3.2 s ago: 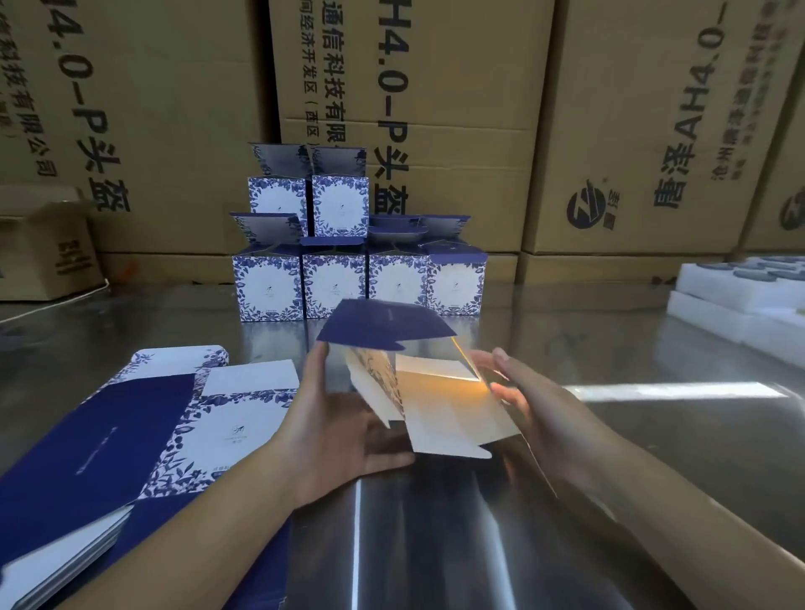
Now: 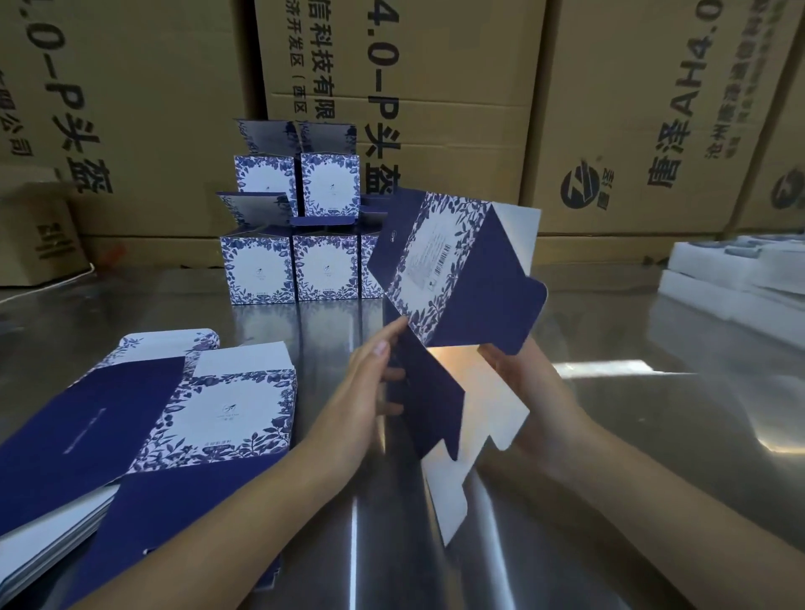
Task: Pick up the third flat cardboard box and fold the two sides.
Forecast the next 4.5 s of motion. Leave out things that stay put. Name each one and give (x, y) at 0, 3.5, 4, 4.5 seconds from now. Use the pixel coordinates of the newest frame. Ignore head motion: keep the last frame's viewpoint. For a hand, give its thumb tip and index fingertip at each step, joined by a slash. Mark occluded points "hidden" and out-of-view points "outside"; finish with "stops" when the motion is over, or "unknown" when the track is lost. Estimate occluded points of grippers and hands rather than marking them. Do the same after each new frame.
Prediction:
blue and white floral cardboard box: (453, 321) (372, 343) stops
right hand: (480, 334)/(458, 322) (444, 354)/(418, 343) (469, 348)/(418, 338) (465, 351)/(443, 322)

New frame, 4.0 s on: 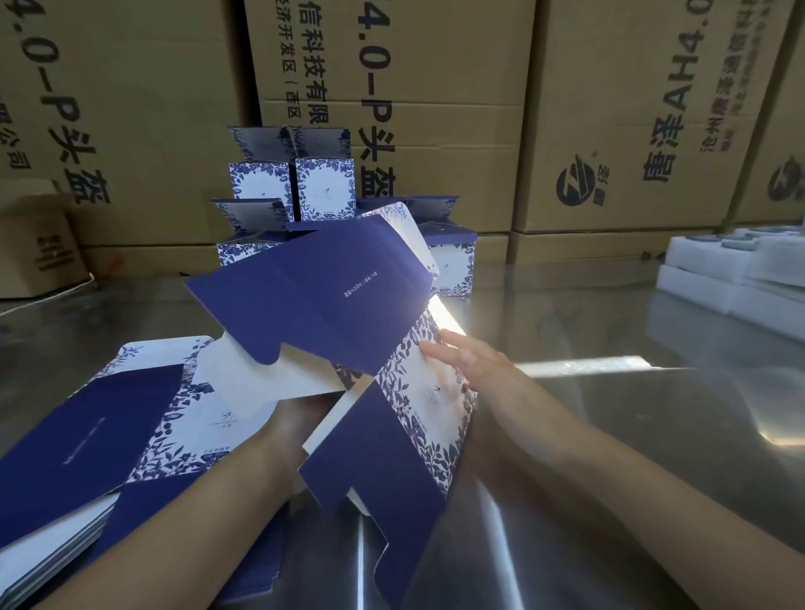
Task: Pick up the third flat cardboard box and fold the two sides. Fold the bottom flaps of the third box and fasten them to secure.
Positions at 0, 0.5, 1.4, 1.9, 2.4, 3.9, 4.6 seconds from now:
blue and white floral cardboard box: (365, 352) (363, 348) (430, 351) (430, 367) (427, 366) (421, 357) (413, 355)
right hand: (462, 349)/(412, 340) (458, 352)/(436, 324) (553, 287)/(509, 290) (495, 335)/(471, 303) (487, 346)/(490, 314) (473, 358)/(468, 307) (474, 345)/(456, 351)

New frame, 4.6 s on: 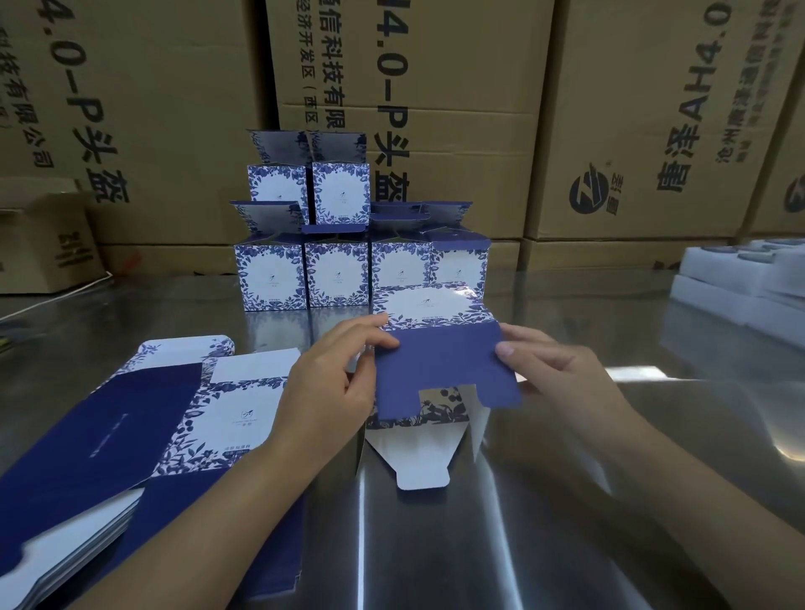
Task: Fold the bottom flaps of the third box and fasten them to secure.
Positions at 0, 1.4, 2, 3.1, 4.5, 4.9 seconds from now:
blue and white floral cardboard box: (434, 360) (439, 381) (450, 396) (451, 403) (440, 393) (440, 389)
left hand: (363, 350)/(397, 345) (416, 374)/(404, 350) (435, 380)/(444, 348) (453, 371)/(461, 328) (411, 370)/(422, 347) (403, 367)/(414, 338)
right hand: (496, 352)/(477, 357) (497, 358)/(535, 390) (472, 384)/(472, 339) (464, 384)/(452, 351) (484, 376)/(488, 356) (492, 377)/(511, 367)

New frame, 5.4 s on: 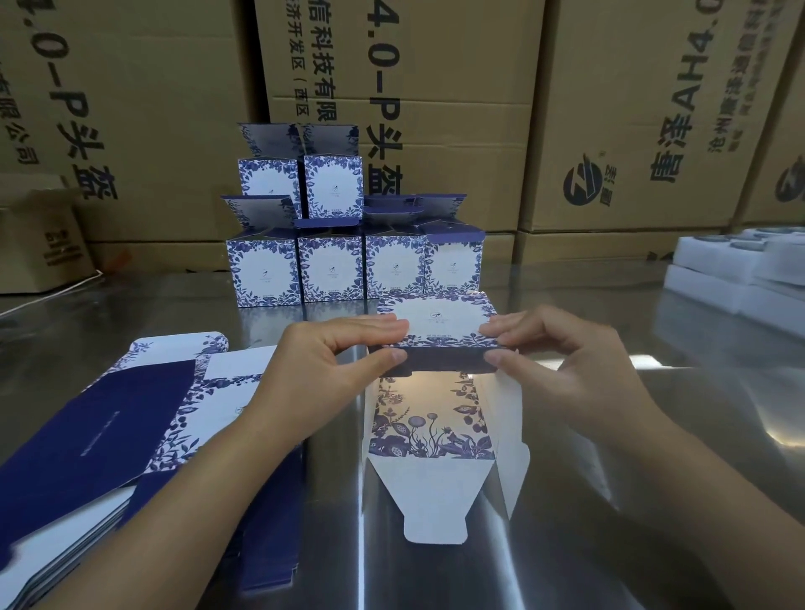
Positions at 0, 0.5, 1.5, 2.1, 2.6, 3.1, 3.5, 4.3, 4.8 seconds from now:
blue and white floral cardboard box: (436, 379) (439, 380) (439, 388) (418, 357) (444, 344) (437, 369) (426, 366) (424, 373) (435, 381)
left hand: (399, 353)/(406, 327) (413, 358)/(420, 336) (441, 364)/(447, 314) (387, 323)/(389, 312) (387, 337)/(385, 309) (359, 322)/(384, 300) (381, 326)/(396, 310) (410, 365)/(398, 338) (430, 378)/(419, 345)
right hand: (489, 358)/(504, 356) (477, 356)/(486, 356) (459, 366)/(449, 350) (517, 315)/(481, 347) (545, 301)/(503, 314) (519, 324)/(494, 311) (478, 359)/(470, 315) (509, 363)/(472, 342) (477, 356)/(476, 336)

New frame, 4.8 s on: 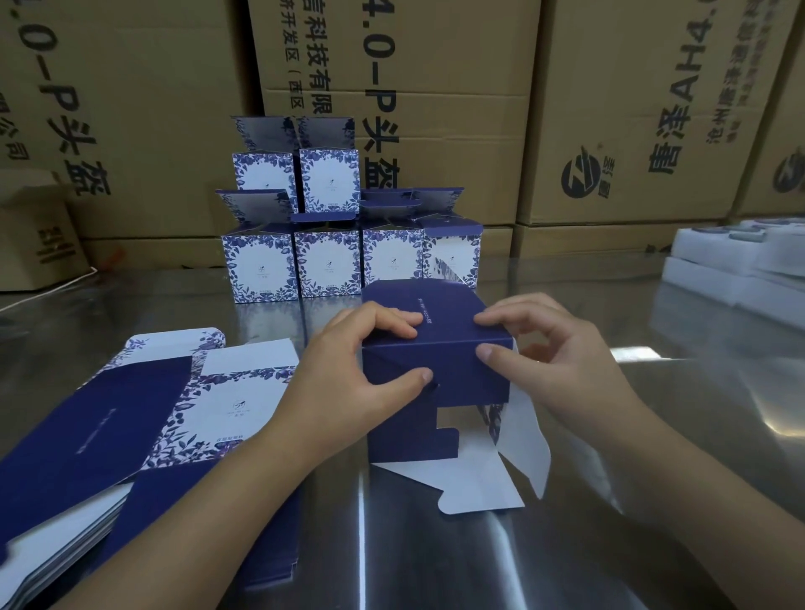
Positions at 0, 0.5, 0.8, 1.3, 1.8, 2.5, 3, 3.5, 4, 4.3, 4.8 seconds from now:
blue and white floral cardboard box: (434, 375) (431, 374) (414, 363) (416, 359) (426, 370) (421, 370) (432, 364) (432, 363) (425, 363) (418, 359) (419, 357)
left hand: (429, 371)/(418, 339) (427, 364)/(435, 331) (401, 352)/(409, 324) (409, 352)/(413, 322) (418, 353)/(427, 327) (426, 347)/(430, 315) (403, 338)/(401, 309) (408, 340)/(409, 318) (408, 343)/(414, 320) (400, 339)/(405, 316) (398, 339)/(406, 315)
right hand: (476, 349)/(475, 329) (477, 347)/(479, 333) (458, 343)/(459, 328) (430, 350)/(431, 321) (441, 353)/(445, 328) (432, 351)/(420, 320) (448, 340)/(441, 319) (449, 338)/(440, 319) (448, 340)/(432, 321) (452, 337)/(446, 322) (453, 336)/(448, 323)

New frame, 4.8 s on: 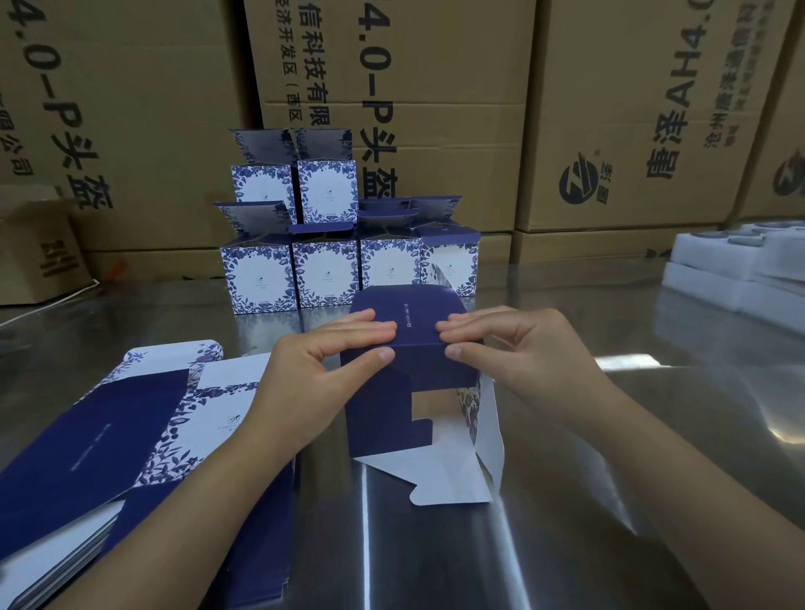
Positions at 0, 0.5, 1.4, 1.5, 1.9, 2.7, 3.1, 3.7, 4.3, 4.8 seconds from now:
blue and white floral cardboard box: (411, 371) (405, 363) (397, 341) (403, 337) (434, 307) (444, 343) (437, 362) (434, 361) (435, 360) (441, 365)
left hand: (390, 352)/(398, 329) (372, 339)/(377, 316) (346, 325)/(350, 302) (349, 325)/(354, 302) (330, 309)/(367, 297) (311, 305)/(391, 344) (355, 330)/(378, 355) (407, 379)/(410, 329) (375, 389)/(409, 338) (393, 366)/(412, 339)
right hand: (446, 349)/(440, 336) (478, 320)/(454, 292) (460, 375)/(442, 356) (475, 361)/(455, 343) (504, 282)/(496, 263) (515, 285)/(476, 286) (451, 338)/(434, 332) (447, 340)/(434, 329) (442, 358)/(433, 328) (436, 357)/(438, 327)

